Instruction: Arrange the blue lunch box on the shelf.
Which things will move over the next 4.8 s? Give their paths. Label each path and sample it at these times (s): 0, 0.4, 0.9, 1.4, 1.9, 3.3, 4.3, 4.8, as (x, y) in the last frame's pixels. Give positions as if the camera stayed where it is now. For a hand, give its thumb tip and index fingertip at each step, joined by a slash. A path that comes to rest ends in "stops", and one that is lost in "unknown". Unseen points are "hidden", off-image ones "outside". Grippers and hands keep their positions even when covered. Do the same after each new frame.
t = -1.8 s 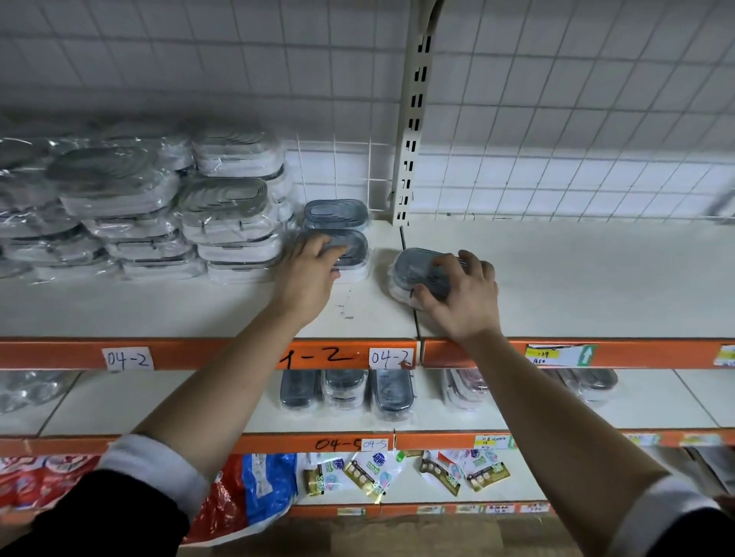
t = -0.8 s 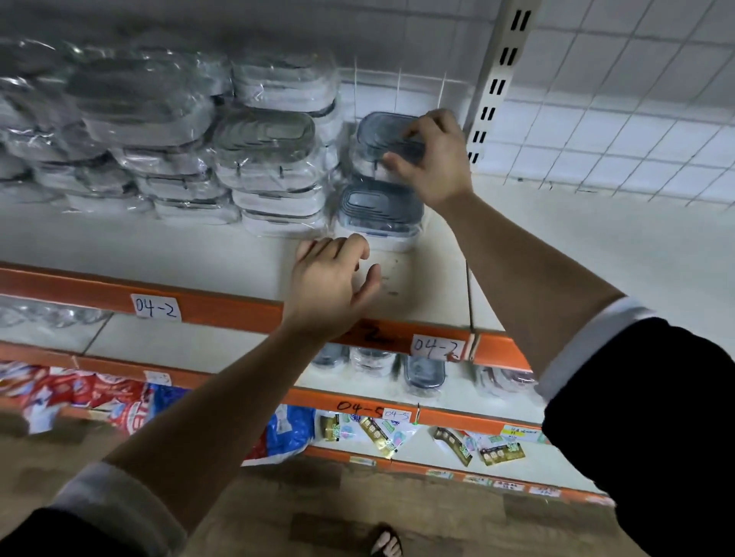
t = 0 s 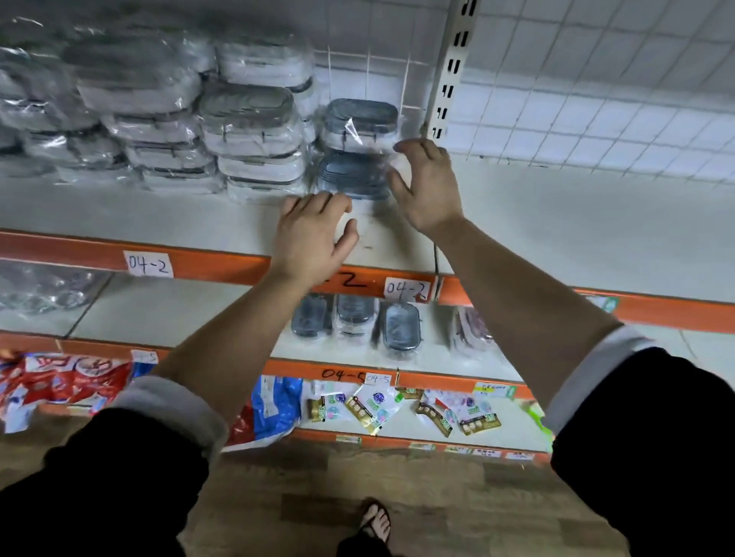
blue-lidded lunch box: (310, 316) (310, 316) (310, 316) (308, 319) (301, 337) (343, 248) (372, 168) (365, 160)
blue-lidded lunch box: (401, 327) (401, 327) (401, 327) (401, 326) (406, 345) (452, 253) (451, 225) (451, 224)
left hand: (350, 220)/(342, 211) (330, 322)/(330, 298) (328, 370)/(325, 341) (322, 337)/(309, 324) (307, 357)/(293, 341) (351, 278)/(329, 220) (384, 178)/(369, 137) (359, 171)/(364, 147)
right hand: (392, 166)/(397, 148) (403, 294)/(403, 286) (387, 373)/(397, 349) (378, 341)/(400, 323) (394, 358)/(410, 347) (463, 261)/(461, 244) (432, 231)/(465, 220) (427, 231)/(456, 216)

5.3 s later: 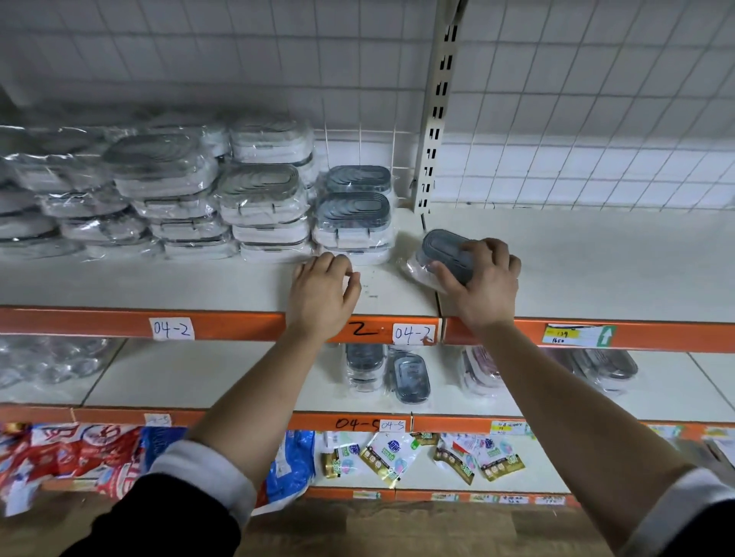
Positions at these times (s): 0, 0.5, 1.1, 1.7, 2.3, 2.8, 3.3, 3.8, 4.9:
blue-lidded lunch box: (444, 260) (369, 164) (346, 162) (362, 164) stops
blue-lidded lunch box: (365, 357) (365, 357) (365, 357) (365, 357) (365, 357) (365, 357) (366, 359) (351, 434) (360, 311)
blue-lidded lunch box: (411, 378) (411, 378) (411, 378) (411, 378) (411, 378) (411, 378) (412, 376) (439, 437) (459, 290)
left hand: (351, 276)/(341, 282) (349, 279)/(342, 288) (343, 277)/(339, 288) (353, 321)/(350, 326) (356, 445)/(352, 439) (383, 363)/(364, 335) (378, 366)/(360, 352) (369, 444)/(348, 417) (365, 326)/(351, 288)
right hand: (435, 265)/(461, 252) (361, 170)/(391, 156) (342, 165)/(360, 155) (423, 256)/(429, 246) (426, 414)/(430, 402) (393, 393)/(404, 369) (402, 392)/(414, 377) (426, 458)/(440, 432) (468, 299)/(464, 279)

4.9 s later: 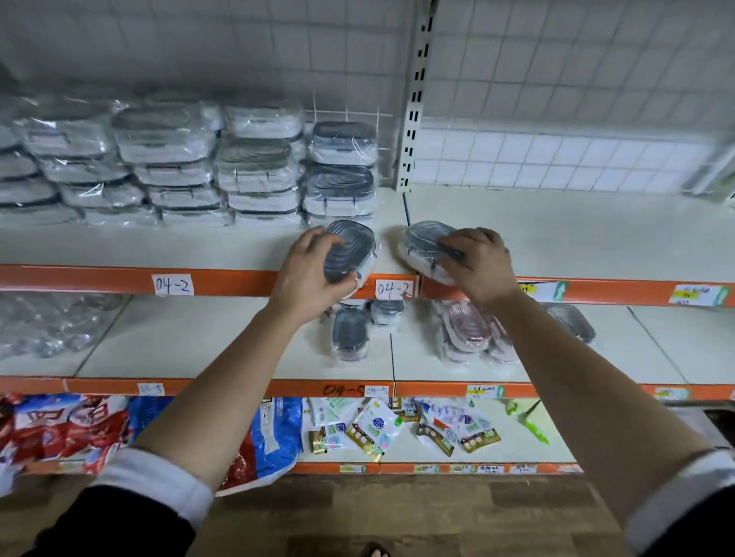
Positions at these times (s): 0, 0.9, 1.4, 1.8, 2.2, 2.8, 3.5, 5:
blue-lidded lunch box: (348, 253) (347, 238) (343, 236) (342, 237) (360, 238) (344, 106) (355, 113) hidden
blue-lidded lunch box: (434, 250) (397, 170) (331, 167) (339, 167) stops
left hand: (351, 278)/(339, 246) (340, 251)/(331, 233) (336, 249)/(330, 232) (336, 248)/(331, 232) (363, 254)/(350, 221) (349, 113)/(341, 94) (350, 123)/(352, 101) (310, 385)/(309, 369)
right hand: (442, 256)/(439, 241) (403, 178)/(414, 170) (339, 165)/(341, 155) (404, 204)/(404, 190) (417, 243)/(416, 249) (416, 241)/(422, 252) (415, 240)/(421, 249) (341, 356)/(345, 340)

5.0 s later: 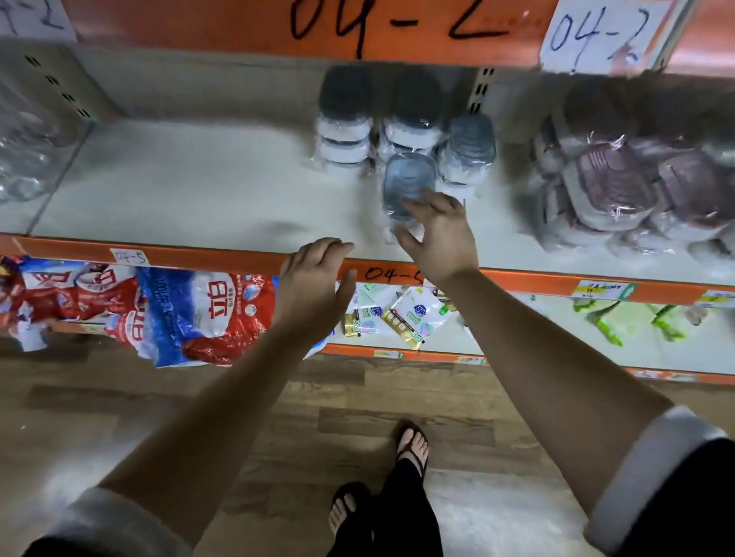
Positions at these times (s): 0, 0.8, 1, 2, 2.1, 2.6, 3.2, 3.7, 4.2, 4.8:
blue-lidded lunch box: (346, 101) (346, 101) (349, 102) (339, 206) (339, 219) outside outside outside outside outside
blue-lidded lunch box: (409, 187) (409, 188) (409, 188) (466, 250) (494, 266) outside outside outside outside outside
left hand: (349, 270)/(346, 246) (370, 136)/(347, 94) (370, 122)/(342, 92) (367, 243)/(336, 199) (370, 267)/(339, 209) (468, 111)/outside outside outside outside outside
right hand: (396, 228)/(402, 203) (384, 212)/(399, 189) (382, 212)/(399, 191) (435, 282)/(463, 250) (462, 304)/(488, 265) outside outside outside outside outside

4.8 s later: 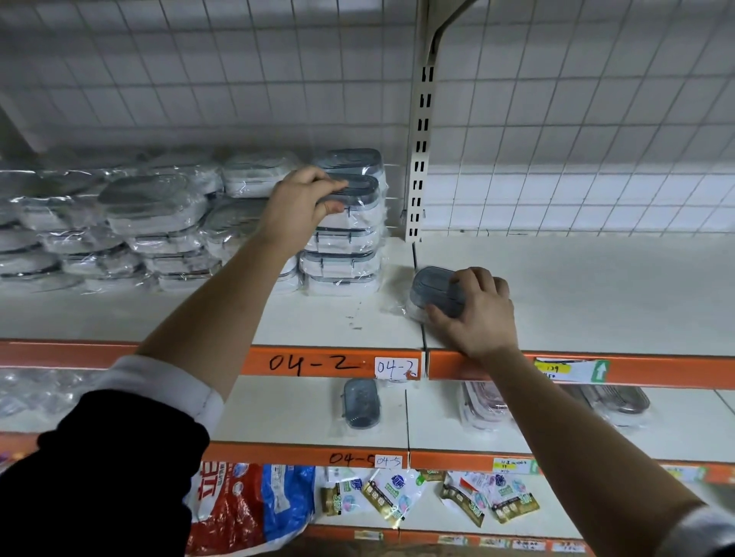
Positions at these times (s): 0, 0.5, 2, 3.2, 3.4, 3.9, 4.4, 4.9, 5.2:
blue-lidded lunch box: (438, 294) (437, 290) (420, 246) stops
blue-lidded lunch box: (361, 403) (361, 403) (361, 403) (361, 403) (359, 401) (359, 402) (342, 439) (337, 474) (355, 388)
blue-lidded lunch box: (395, 360) (395, 360) (395, 360) (395, 360) (395, 360) (398, 356) (415, 416) (436, 484) (476, 404)
left hand: (340, 205)/(341, 183) (360, 240)/(361, 229) (357, 363)/(356, 348) (386, 422)/(370, 390) (381, 420)/(367, 400) (377, 422)/(368, 403) (355, 469)/(347, 441) (346, 529)/(341, 481) (358, 443)/(352, 381)
right hand: (431, 308)/(454, 284) (433, 303)/(449, 283) (432, 301)/(441, 281) (400, 406)/(407, 383) (395, 383)/(407, 359) (390, 367)/(405, 354) (406, 433)/(422, 415) (421, 505)/(446, 475) (464, 426)/(492, 395)

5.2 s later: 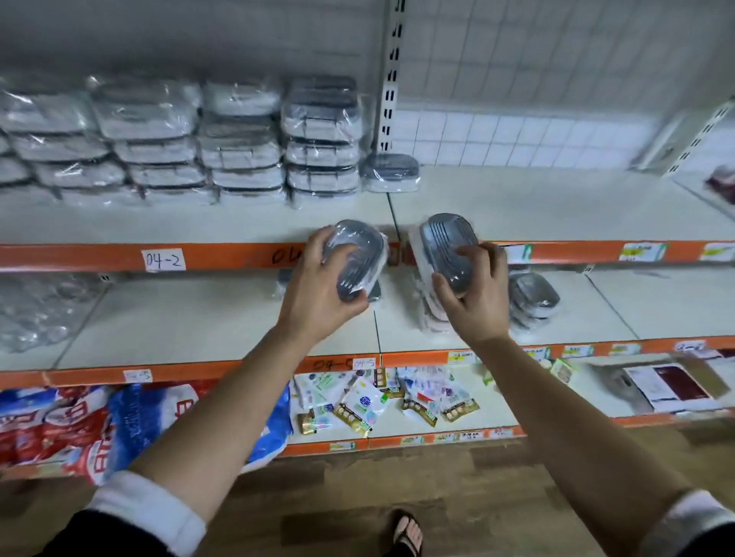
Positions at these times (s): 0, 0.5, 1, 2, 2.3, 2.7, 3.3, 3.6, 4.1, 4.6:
blue-lidded lunch box: (355, 260) (382, 202) (399, 204) (406, 192) (401, 195) stops
blue-lidded lunch box: (449, 253) (463, 206) (471, 196) (476, 189) (480, 188) (435, 146) (392, 149) (394, 150) (394, 150) hidden
left hand: (360, 298)/(353, 253) (374, 225)/(371, 194) (403, 229)/(394, 205) (413, 204)/(411, 182) (387, 201)/(373, 195) (368, 207)/(360, 203) (366, 208)/(359, 202) (370, 212)/(362, 211) (354, 291)/(354, 264) (321, 344)/(318, 317)
right hand: (439, 277)/(457, 255) (479, 225)/(471, 208) (468, 210)/(482, 196) (474, 201)/(486, 190) (477, 199)/(490, 188) (432, 162)/(443, 146) (396, 156)/(397, 147) (410, 164)/(408, 143) (414, 255)/(412, 234) (377, 325)/(378, 308)

